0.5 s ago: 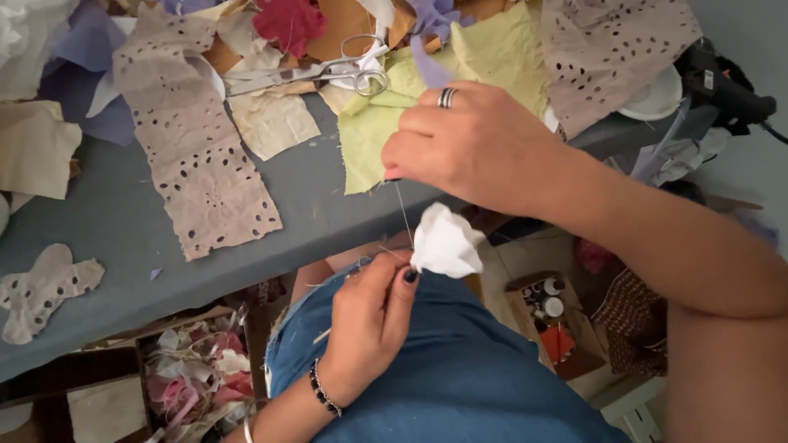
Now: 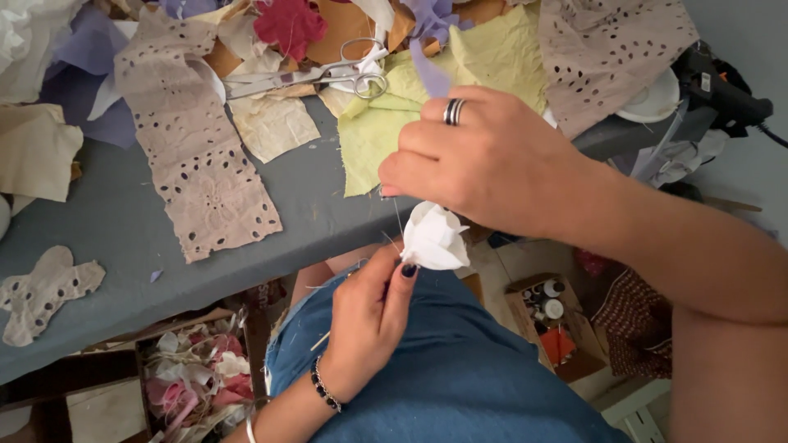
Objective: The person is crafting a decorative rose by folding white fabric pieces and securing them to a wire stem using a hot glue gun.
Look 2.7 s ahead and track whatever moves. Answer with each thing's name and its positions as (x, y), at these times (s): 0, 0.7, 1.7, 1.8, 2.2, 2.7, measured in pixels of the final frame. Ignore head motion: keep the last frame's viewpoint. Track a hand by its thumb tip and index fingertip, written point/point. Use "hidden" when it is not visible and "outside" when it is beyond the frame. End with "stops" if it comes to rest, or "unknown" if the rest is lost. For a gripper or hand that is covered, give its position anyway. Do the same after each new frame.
white fabric rose on a stem: (433, 237) (410, 216) (407, 220) (428, 234) (458, 271) (421, 227)
thin white thread: (398, 215) hidden (476, 158) (472, 157) (426, 244) (419, 261)
left hand: (406, 267)/(419, 243) (389, 250)/(406, 258) (380, 253)/(386, 286) (399, 266)/(407, 294) (412, 293)/(415, 296) (389, 255)/(382, 273)
right hand: (377, 173)/(409, 176) (433, 204)/(435, 223) (448, 213)/(451, 207) (447, 211)/(451, 200) (425, 218)/(433, 216) (418, 262)/(449, 255)

